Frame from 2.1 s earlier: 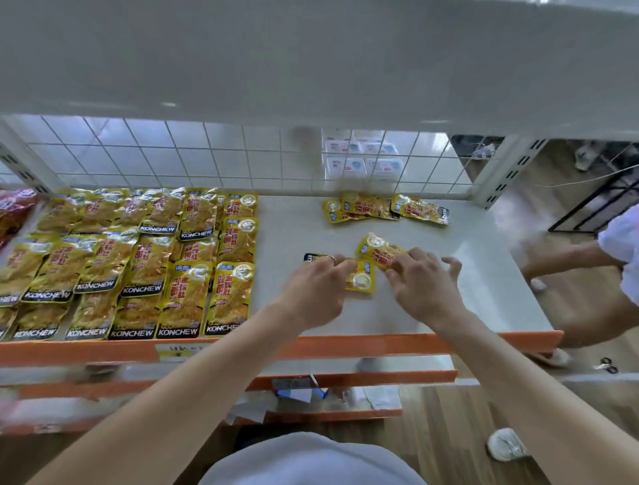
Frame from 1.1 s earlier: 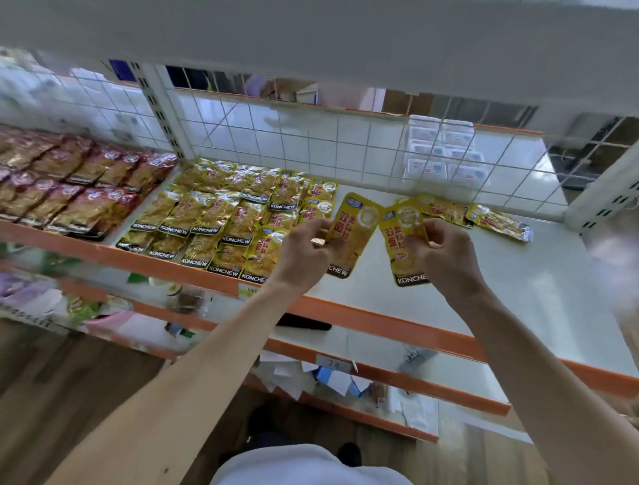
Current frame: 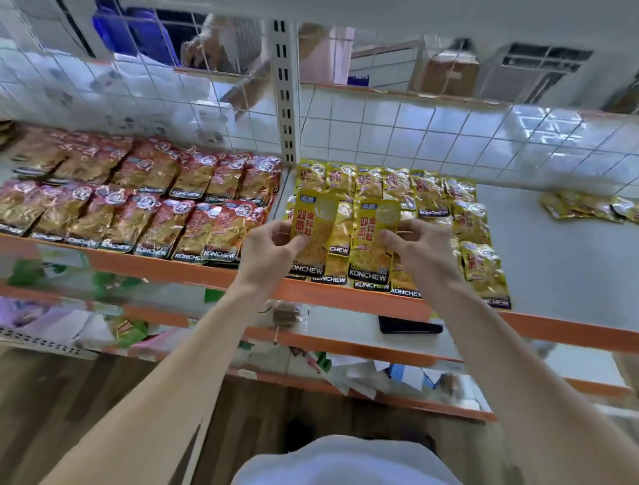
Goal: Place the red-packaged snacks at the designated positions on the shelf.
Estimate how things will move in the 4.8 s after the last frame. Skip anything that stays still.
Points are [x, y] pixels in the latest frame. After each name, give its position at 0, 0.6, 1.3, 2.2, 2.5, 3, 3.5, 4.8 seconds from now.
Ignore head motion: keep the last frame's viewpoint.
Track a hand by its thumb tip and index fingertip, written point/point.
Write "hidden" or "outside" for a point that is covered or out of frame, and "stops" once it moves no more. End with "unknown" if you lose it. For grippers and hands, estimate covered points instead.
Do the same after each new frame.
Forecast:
yellow snack packet: [312, 235] [293, 237] [296, 242] [297, 246] [300, 245] [300, 245] [300, 245] hidden
yellow snack packet: [374, 240] [337, 240] [333, 247] [331, 251] [329, 248] [329, 248] [329, 248] hidden
left hand: [310, 233]/[306, 236] [288, 237]/[279, 232] [290, 239]/[277, 239] [298, 254]/[280, 240] [303, 265]/[302, 235] [303, 266]/[303, 240] [294, 255]/[291, 233] outside
right hand: [379, 229]/[382, 226] [343, 231]/[347, 230] [342, 238]/[349, 240] [337, 248]/[351, 231] [322, 266]/[330, 230] [322, 265]/[331, 229] [318, 253]/[328, 216] outside

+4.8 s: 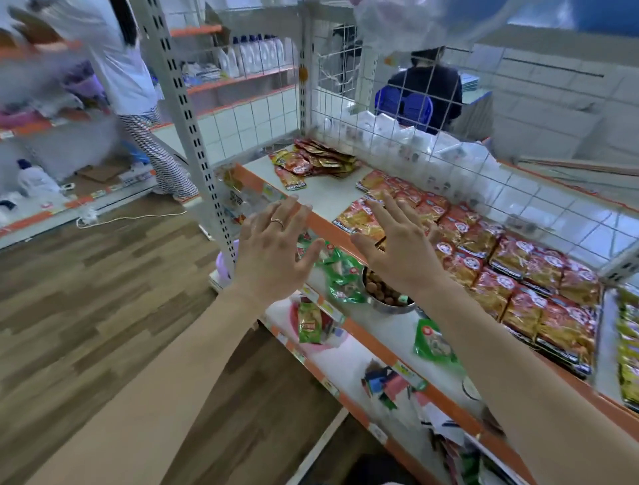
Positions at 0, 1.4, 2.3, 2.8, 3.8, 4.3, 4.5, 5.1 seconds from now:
red snack packet: hidden [292, 151] [293, 161] [282, 140] [291, 164] [303, 177] [316, 190] [336, 223]
red snack packet: hidden hidden [320, 170] [327, 177] [310, 171] [323, 190] [340, 208] [373, 248]
left hand: [319, 239]/[305, 208] [284, 161]/[288, 141] [284, 169]/[288, 153] [277, 134]/[287, 139] [290, 163]/[293, 160] [302, 175]/[302, 171] [315, 187]/[317, 183] [337, 218]/[338, 214]
right hand: [353, 233]/[369, 196] [307, 163]/[318, 151] [302, 176]/[314, 172] [329, 178]/[329, 167] [312, 166]/[307, 160] [326, 184]/[326, 178] [343, 199]/[346, 199] [379, 241]/[383, 239]

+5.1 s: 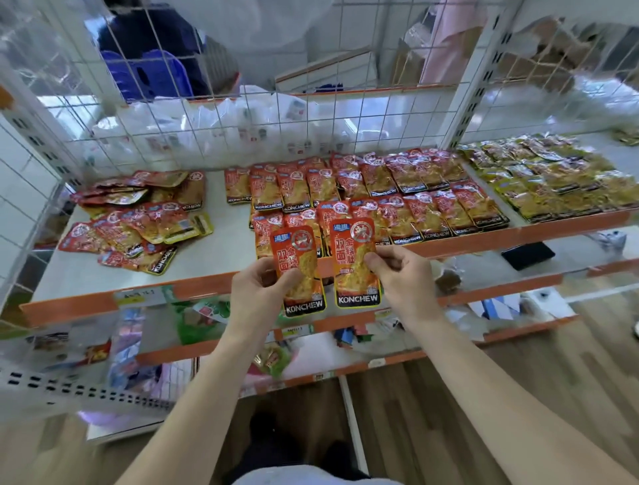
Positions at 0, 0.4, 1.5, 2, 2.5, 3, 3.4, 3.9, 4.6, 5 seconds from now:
red snack packet: [299, 270] [285, 237] [270, 237] stops
red snack packet: [355, 262] [341, 234] [302, 230] stops
red snack packet: [121, 234] [121, 234] [121, 234] [121, 234] [121, 234] [121, 234] [121, 234] [118, 244] [92, 233] [75, 234]
red snack packet: hidden [145, 223] [145, 223] [145, 223] [145, 223] [145, 223] [145, 223] [139, 232] [144, 218] [171, 204]
red and yellow snack packet with barcode: [173, 223] [173, 223] [173, 223] [173, 223] [173, 223] [173, 223] [173, 223] [164, 238] [151, 241] [163, 243]
left hand: [299, 266]/[295, 260] [285, 235]/[283, 230] [273, 235]/[255, 212] [279, 242]/[268, 223] [268, 224]/[250, 208] [195, 244]/[146, 233] [139, 238]/[103, 222] [141, 247]/[128, 236] [88, 235]/[72, 226] [66, 234]/[56, 232]
right hand: [365, 252]/[370, 249] [351, 226]/[354, 222] [311, 224]/[318, 219] [288, 242]/[290, 219] [284, 209]/[281, 188] [222, 216]/[210, 190] [169, 224]/[170, 198] [148, 249]/[149, 222] [170, 227]/[154, 215] [174, 206]/[174, 201]

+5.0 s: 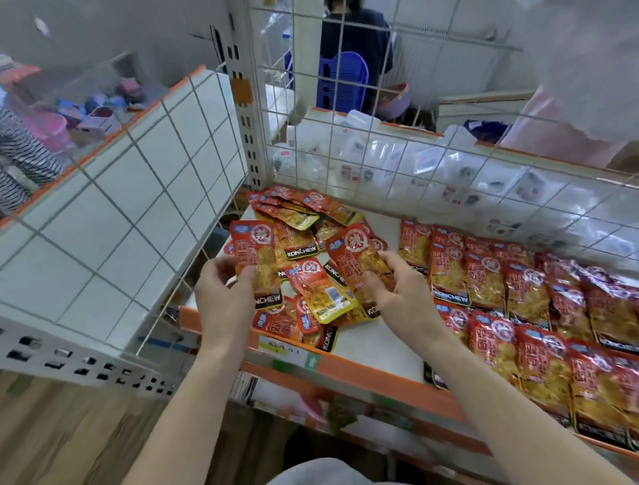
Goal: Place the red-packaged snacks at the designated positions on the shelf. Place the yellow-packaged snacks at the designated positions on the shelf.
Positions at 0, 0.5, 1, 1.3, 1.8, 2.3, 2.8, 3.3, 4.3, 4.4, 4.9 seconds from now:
red snack packet: [257, 263] [393, 295] [556, 327] [585, 336] [572, 337] [511, 282] [494, 262] [485, 273] [522, 272] stops
red snack packet: [361, 269] [500, 304] outside outside outside outside [578, 278] [568, 281] stops
left hand: [250, 262]/[242, 255] [403, 294]/[390, 289] [602, 341]/[601, 326] outside/[620, 330] [625, 348]/[623, 336] [565, 283]/[553, 273] [535, 254]/[524, 251] [528, 261]/[497, 246] [556, 281]/[536, 254] [565, 285]/[540, 253] [527, 336]/[475, 299]
right hand: [363, 271]/[361, 262] [499, 305]/[491, 297] outside outside outside outside [590, 274]/[595, 266] [578, 279]/[589, 261] [577, 286]/[576, 259] [579, 285]/[578, 254] [550, 310]/[532, 264]

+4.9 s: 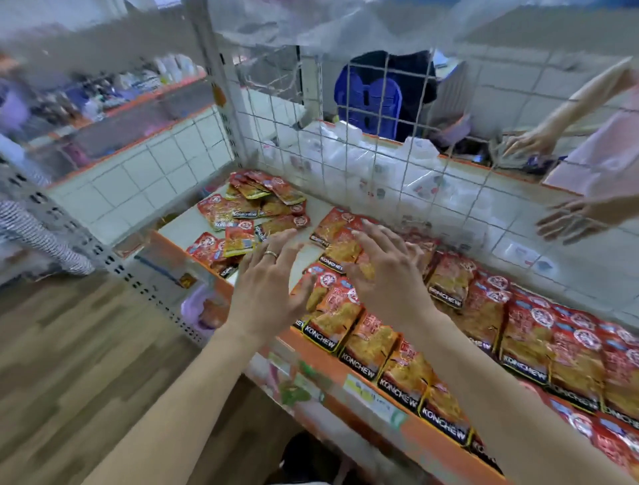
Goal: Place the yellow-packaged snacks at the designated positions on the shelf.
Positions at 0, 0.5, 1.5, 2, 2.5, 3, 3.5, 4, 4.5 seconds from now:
red snack packet: hidden hidden hidden [250, 196] [260, 208] [266, 214] [247, 190] [317, 213] [389, 258]
red snack packet: hidden hidden [269, 183] [272, 204] [277, 194] [284, 194] [310, 202] [379, 232] [484, 287]
left hand: [313, 273]/[301, 247] [243, 294]/[224, 260] [252, 193]/[251, 167] [254, 214]/[251, 197] [254, 218]/[248, 205] [248, 217]/[255, 206] [245, 176]/[241, 166] [304, 209]/[309, 190] [396, 242]/[385, 224]
right hand: [345, 262]/[352, 230] [280, 274]/[286, 239] [264, 201]/[272, 183] [280, 216]/[278, 203] [278, 199]/[276, 190] [284, 197]/[281, 184] [312, 201]/[306, 197] [384, 229]/[382, 218] [493, 285]/[500, 279]

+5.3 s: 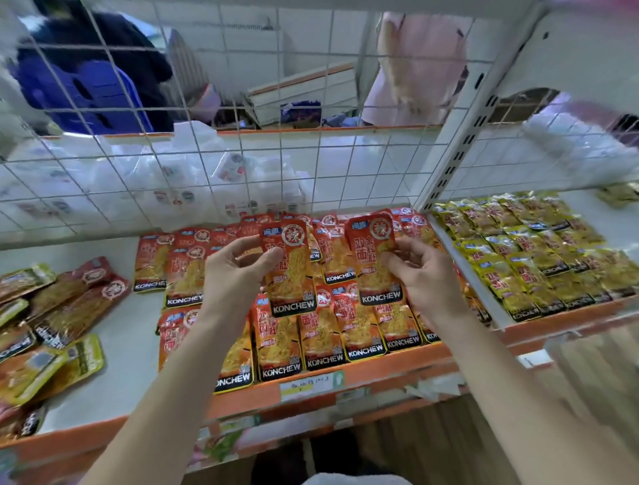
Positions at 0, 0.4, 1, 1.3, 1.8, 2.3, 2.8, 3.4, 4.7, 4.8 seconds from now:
red snack packet: [289, 267] [325, 250] [372, 235] [370, 243] [366, 246] [376, 243] stops
red snack packet: [374, 259] [421, 241] [453, 218] [448, 225] [439, 230] [445, 227] stops
left hand: [283, 249]/[268, 236] [321, 231]/[305, 217] [375, 217]/[359, 210] [374, 227]/[352, 218] [367, 230]/[341, 227] [395, 266]/[379, 242] [386, 257]/[378, 229] [391, 265]/[383, 230] [385, 259]/[372, 232] [385, 259]/[372, 232]
right hand: [381, 254]/[382, 246] [423, 236]/[422, 231] [442, 211]/[440, 208] [434, 220]/[432, 217] [429, 228]/[434, 223] [426, 247]/[419, 222] [422, 245]/[419, 215] [419, 254]/[413, 217] [400, 259]/[393, 225] [399, 257]/[392, 223]

